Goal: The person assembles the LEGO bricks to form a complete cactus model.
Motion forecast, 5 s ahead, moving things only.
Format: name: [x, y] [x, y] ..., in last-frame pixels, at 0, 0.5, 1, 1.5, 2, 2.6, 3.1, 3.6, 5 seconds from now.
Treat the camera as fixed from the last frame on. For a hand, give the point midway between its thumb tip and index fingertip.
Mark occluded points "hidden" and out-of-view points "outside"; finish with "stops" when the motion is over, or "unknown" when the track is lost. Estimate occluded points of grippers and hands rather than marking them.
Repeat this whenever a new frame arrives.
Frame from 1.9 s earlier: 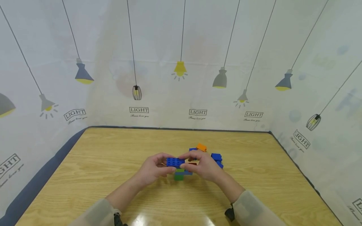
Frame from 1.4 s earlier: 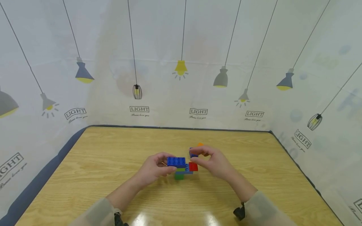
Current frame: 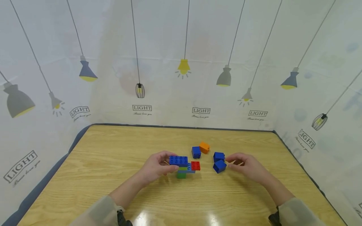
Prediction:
small blue square brick: [219, 166] [219, 167] [222, 169] [221, 170] [220, 160] [208, 151] [189, 150] [171, 156] [171, 157]
right hand: [224, 160] [220, 163] [221, 166] [222, 169] [219, 156] [207, 148] [189, 147] [173, 152] [172, 154]

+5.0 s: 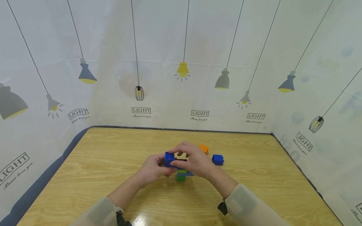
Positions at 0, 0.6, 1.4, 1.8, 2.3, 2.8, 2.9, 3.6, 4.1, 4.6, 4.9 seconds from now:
small blue square brick: [218, 159] [218, 159] [218, 159] [218, 159] [218, 159] [218, 159] [218, 159] [218, 159] [219, 156] [212, 151] [204, 152]
left hand: [177, 163] [177, 162] [175, 154] stops
right hand: [171, 156] [187, 155] [199, 158] [209, 155] [218, 151] [222, 154] [222, 155] [217, 157] [218, 154] [211, 148] [203, 148]

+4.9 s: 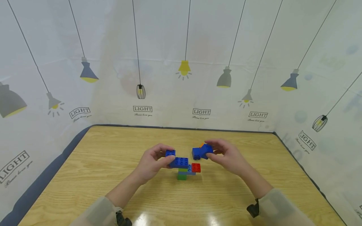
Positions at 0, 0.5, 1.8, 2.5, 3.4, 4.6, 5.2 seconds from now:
small blue square brick: [206, 151] [195, 152] [185, 157] stops
right hand: [205, 147] [194, 149] [184, 152] [184, 152] [184, 152] [214, 148] [212, 144]

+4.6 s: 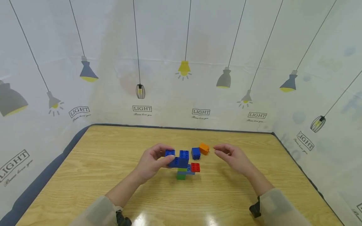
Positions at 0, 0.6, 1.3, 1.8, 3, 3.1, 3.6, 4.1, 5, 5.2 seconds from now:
orange square brick: [204, 149] [204, 149] [204, 149] [204, 148] [210, 148] [212, 148] [216, 147] [213, 150] [210, 154] [209, 155]
right hand: [213, 148] [211, 144] [206, 144] [204, 146] [210, 146] [212, 146] [216, 146] [212, 148] [207, 153] [206, 154]

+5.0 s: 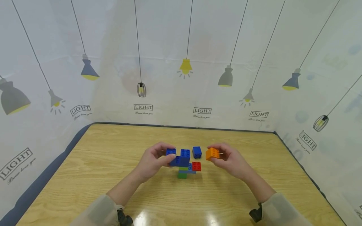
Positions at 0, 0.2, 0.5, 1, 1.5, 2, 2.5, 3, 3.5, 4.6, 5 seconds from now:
orange square brick: [212, 154] [211, 155] [207, 158] [204, 161] stops
right hand: [208, 152] [207, 153] [204, 156] [201, 158] [199, 158] [199, 158] [199, 159] [199, 156] [199, 157] [210, 153] [212, 150]

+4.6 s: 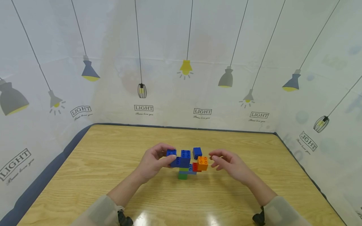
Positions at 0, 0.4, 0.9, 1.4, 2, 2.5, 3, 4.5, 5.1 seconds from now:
small blue square brick: [197, 153] [197, 153] [197, 153] [197, 153] [199, 152] [204, 152] [208, 148] [204, 145] [192, 148]
right hand: [210, 154] [212, 151] [208, 146] [200, 147] [198, 148] [203, 150] [208, 147] [204, 142] [192, 147]

